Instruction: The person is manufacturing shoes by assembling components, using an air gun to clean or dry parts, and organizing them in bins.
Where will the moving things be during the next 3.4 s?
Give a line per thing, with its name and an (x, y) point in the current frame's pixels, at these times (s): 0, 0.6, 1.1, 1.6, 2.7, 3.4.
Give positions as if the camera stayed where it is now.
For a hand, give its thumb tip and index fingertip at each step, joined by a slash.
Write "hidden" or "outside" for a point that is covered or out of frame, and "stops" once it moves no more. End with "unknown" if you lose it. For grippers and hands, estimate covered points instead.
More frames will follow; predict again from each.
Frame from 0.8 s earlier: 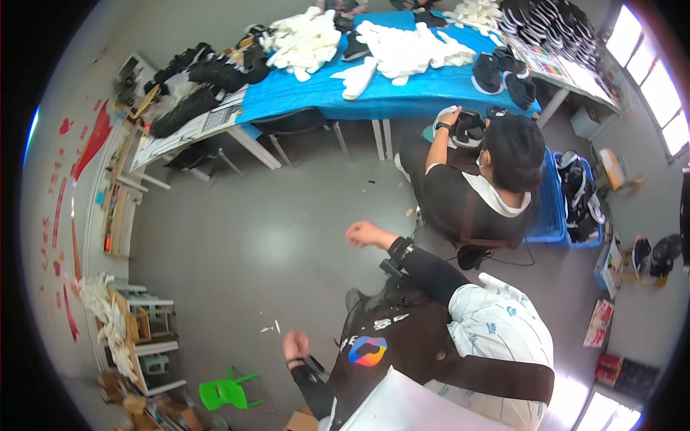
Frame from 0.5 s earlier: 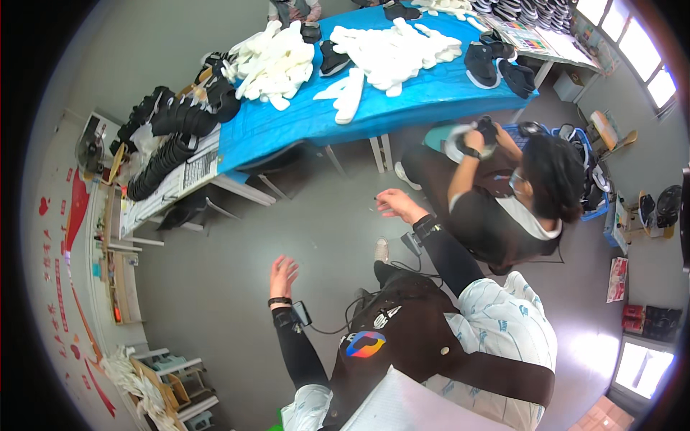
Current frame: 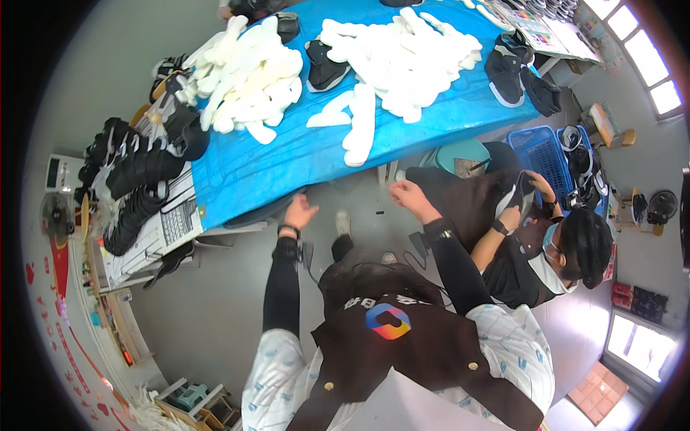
white foam padding piece: (330, 111) (341, 101) (300, 104) (243, 211) (367, 115) (366, 123)
white foam padding piece: hidden hidden hidden hidden (401, 71) (416, 70)
left hand: (317, 208)/(304, 197) (339, 119)/(333, 112) (307, 114)/(312, 115) (249, 208)/(253, 209) (370, 95)/(361, 91) (372, 80)/(369, 77)
right hand: (392, 189)/(391, 190) (386, 170)/(388, 172) (332, 109)/(332, 110) (334, 145)/(333, 146) (396, 91)/(411, 86) (431, 69)/(425, 69)

